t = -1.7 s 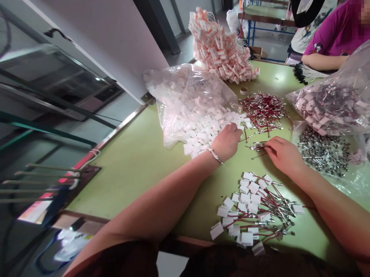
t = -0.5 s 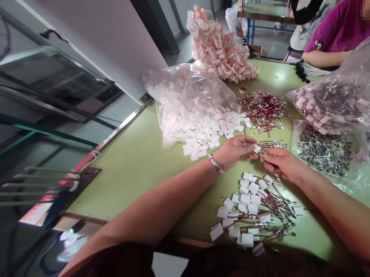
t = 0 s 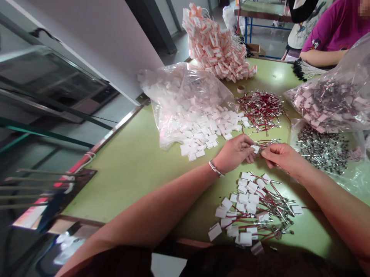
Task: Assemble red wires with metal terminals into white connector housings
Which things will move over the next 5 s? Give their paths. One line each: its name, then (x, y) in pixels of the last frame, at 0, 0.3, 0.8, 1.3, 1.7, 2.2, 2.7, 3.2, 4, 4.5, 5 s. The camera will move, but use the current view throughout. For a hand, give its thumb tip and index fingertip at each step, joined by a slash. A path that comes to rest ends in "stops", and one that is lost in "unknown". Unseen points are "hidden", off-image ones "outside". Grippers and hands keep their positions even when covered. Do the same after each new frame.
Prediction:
white connector housing: (255, 148) (258, 157) hidden hidden hidden hidden hidden hidden hidden hidden hidden
white connector housing: hidden hidden hidden (233, 130) (251, 145) (255, 151) (252, 159) (250, 163) stops
red wire with metal terminals: hidden hidden hidden (263, 147) (264, 149) (263, 153) (261, 158) (262, 172) (265, 167) stops
left hand: (255, 149)/(253, 147) (259, 158)/(255, 156) (229, 136)/(225, 138) (237, 133)/(238, 133) (252, 144)/(252, 143) (255, 148)/(253, 151) (256, 159)/(255, 159) (236, 130)/(228, 125) (249, 141)/(252, 142) (250, 144)/(253, 141) (245, 143)/(251, 140)
right hand: (259, 153)/(267, 163) (259, 161)/(268, 169) (264, 157)/(261, 157) (267, 149)/(269, 152) (264, 151)/(265, 157) (266, 153)/(266, 158) (264, 159)/(264, 164) (258, 167)/(261, 172) (267, 149)/(265, 149) (264, 154)/(265, 161) (267, 150)/(265, 153)

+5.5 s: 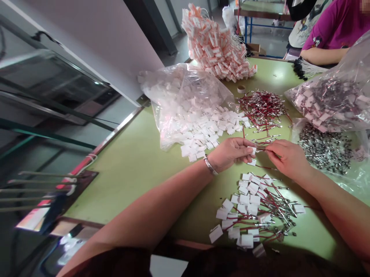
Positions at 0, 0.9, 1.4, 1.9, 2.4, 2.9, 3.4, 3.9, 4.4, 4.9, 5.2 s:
white connector housing: (253, 151) (256, 159) (251, 161) (251, 161) (251, 161) (251, 161) hidden hidden hidden hidden hidden
red wire with metal terminals: (264, 151) (264, 161) (267, 167) (267, 167) (267, 167) hidden hidden hidden hidden hidden hidden
white connector housing: hidden hidden hidden (244, 138) (252, 145) (258, 156) (259, 153) (252, 160) stops
red wire with metal terminals: hidden hidden (261, 145) (263, 143) (262, 149) (267, 160) (266, 158) (266, 167) (266, 167) (266, 167) hidden
white connector housing: hidden hidden hidden hidden hidden hidden hidden hidden (247, 139) (250, 143) (251, 146)
red wire with metal terminals: hidden hidden hidden hidden hidden hidden hidden (260, 144) (264, 143) (262, 150) (263, 154)
left hand: (254, 149)/(255, 148) (260, 163)/(256, 161) (234, 133)/(232, 133) (245, 136)/(249, 134) (253, 145)/(256, 142) (257, 156)/(261, 154) (257, 152)/(260, 152) (235, 132)/(237, 130) (249, 140)/(248, 137) (251, 145)/(252, 140) (252, 148)/(254, 143)
right hand: (268, 151)/(264, 153) (263, 163)/(263, 169) (264, 148)/(263, 148) (268, 146)/(267, 147) (261, 153)/(267, 160) (261, 159)/(266, 167) (260, 157)/(266, 165) (264, 147)/(262, 148) (267, 148)/(267, 150) (263, 151)/(267, 159) (262, 154)/(266, 162)

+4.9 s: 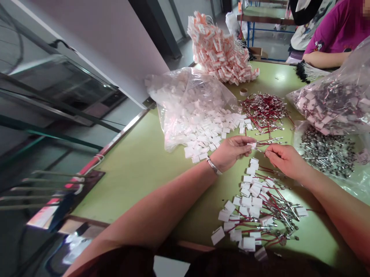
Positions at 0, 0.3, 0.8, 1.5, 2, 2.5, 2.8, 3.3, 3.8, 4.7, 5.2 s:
white connector housing: (253, 145) (254, 148) (258, 154) (259, 157) (259, 158) (256, 156) (257, 158) (257, 158) (257, 158) hidden hidden
red wire with metal terminals: (264, 152) (265, 156) (267, 159) (266, 161) (265, 162) (263, 160) (270, 169) (270, 169) (270, 169) hidden hidden
white connector housing: hidden hidden hidden hidden hidden hidden hidden hidden (226, 128) (256, 151) (258, 159)
red wire with metal terminals: hidden hidden hidden hidden hidden hidden hidden (266, 141) (266, 147) (265, 158) (264, 163)
left hand: (253, 148)/(255, 143) (255, 151)/(257, 145) (258, 156)/(261, 153) (261, 158)/(262, 156) (260, 159)/(261, 157) (255, 158)/(259, 155) (218, 131)/(217, 137) (213, 139)/(217, 138) (227, 135)/(230, 129) (254, 152)/(257, 148) (258, 158)/(256, 157)
right hand: (266, 153)/(269, 162) (264, 156)/(268, 164) (262, 158)/(270, 166) (263, 160)/(269, 167) (263, 162)/(269, 169) (262, 161)/(266, 168) (264, 157)/(267, 164) (271, 143)/(269, 142) (267, 152)/(270, 157) (263, 159)/(268, 167) (263, 163)/(267, 170)

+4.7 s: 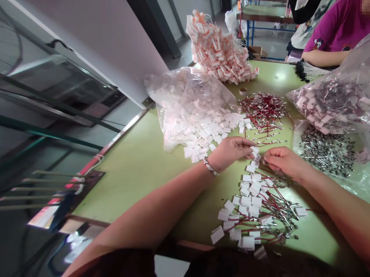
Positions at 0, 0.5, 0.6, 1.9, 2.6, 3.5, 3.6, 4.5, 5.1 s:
white connector housing: (255, 151) (257, 159) (257, 156) (257, 158) (257, 158) hidden hidden hidden hidden
red wire with metal terminals: (264, 158) (263, 163) (264, 162) (270, 168) (270, 168) hidden hidden hidden hidden
white connector housing: hidden hidden hidden (229, 132) (253, 148) (256, 157) stops
red wire with metal terminals: hidden hidden hidden (266, 146) (265, 151) (266, 164) (269, 169) stops
white connector housing: hidden hidden hidden hidden hidden hidden hidden (236, 131) (253, 146)
red wire with metal terminals: hidden hidden hidden hidden hidden hidden (264, 146) (285, 136) (264, 151)
left hand: (253, 152)/(256, 147) (257, 158)/(255, 156) (258, 157)/(255, 155) (224, 144)/(229, 146) (254, 153)/(255, 139) (229, 129)/(227, 134) (232, 134)/(227, 135) (234, 136)/(237, 130) (251, 146)/(253, 142)
right hand: (262, 158)/(267, 166) (262, 163)/(266, 169) (263, 161)/(268, 169) (269, 148)/(269, 151) (266, 152)/(268, 158) (261, 164)/(264, 171) (266, 147)/(264, 151) (285, 130)/(287, 134) (264, 152)/(268, 160)

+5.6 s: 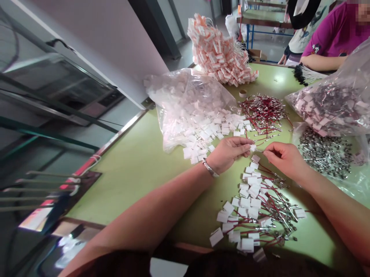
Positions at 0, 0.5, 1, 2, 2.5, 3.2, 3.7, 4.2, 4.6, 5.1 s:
white connector housing: (253, 148) (256, 158) (257, 162) (255, 158) (255, 158) (255, 158) (255, 158) hidden hidden hidden
red wire with metal terminals: (264, 152) (265, 161) (265, 162) (267, 167) (268, 170) (268, 170) (268, 170) hidden hidden hidden
white connector housing: hidden hidden hidden hidden hidden hidden (234, 132) (252, 144) (255, 149) (256, 156)
red wire with metal terminals: hidden hidden hidden (256, 145) (266, 147) (265, 146) (264, 147) (263, 151) (264, 155) (264, 159)
left hand: (251, 146)/(253, 144) (255, 153)/(253, 156) (259, 156)/(252, 160) (237, 136)/(236, 136) (231, 138)/(237, 138) (232, 136)/(235, 138) (236, 136)/(236, 133) (249, 144)/(252, 141) (255, 150)/(256, 148) (256, 155)/(258, 154)
right hand: (264, 153)/(266, 160) (265, 161)/(268, 168) (263, 160)/(268, 168) (257, 147)/(259, 149) (266, 150)/(268, 154) (266, 148)/(266, 151) (266, 150)/(267, 155) (262, 152)/(264, 160) (264, 157)/(267, 162) (260, 160)/(264, 167)

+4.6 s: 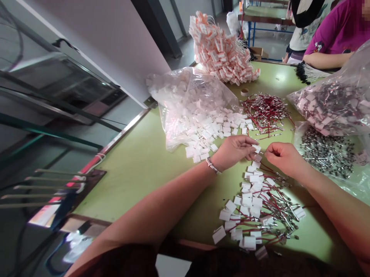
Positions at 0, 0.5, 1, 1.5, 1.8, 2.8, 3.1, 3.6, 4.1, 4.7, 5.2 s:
white connector housing: (257, 148) (258, 155) (258, 158) (258, 158) (258, 158) hidden hidden hidden hidden hidden hidden
red wire with metal terminals: (266, 154) (266, 158) (270, 169) (270, 169) (270, 169) hidden hidden hidden hidden hidden hidden
white connector housing: hidden hidden hidden hidden hidden (258, 150) (256, 160) (258, 158) stops
red wire with metal terminals: hidden hidden (264, 134) (264, 141) (264, 144) (265, 150) (263, 161) (271, 169) stops
red wire with metal terminals: hidden hidden hidden hidden hidden (250, 134) (250, 134) (249, 135) (254, 135) (265, 133) (265, 137)
left hand: (257, 149)/(259, 147) (259, 154)/(260, 153) (236, 126)/(239, 127) (248, 134)/(244, 131) (245, 135)/(245, 134) (257, 151)/(257, 148) (256, 161)/(256, 159) (248, 141)/(252, 137) (253, 143)/(253, 143) (262, 133)/(265, 133) (262, 139)/(261, 141)
right hand: (266, 156)/(269, 161) (262, 160)/(267, 166) (266, 141)/(264, 142) (266, 143)/(265, 143) (264, 146)/(264, 150) (265, 151)/(264, 157) (261, 162)/(264, 167) (270, 157)/(271, 165) (290, 144)/(291, 149) (303, 161)/(297, 162) (282, 143)/(280, 145)

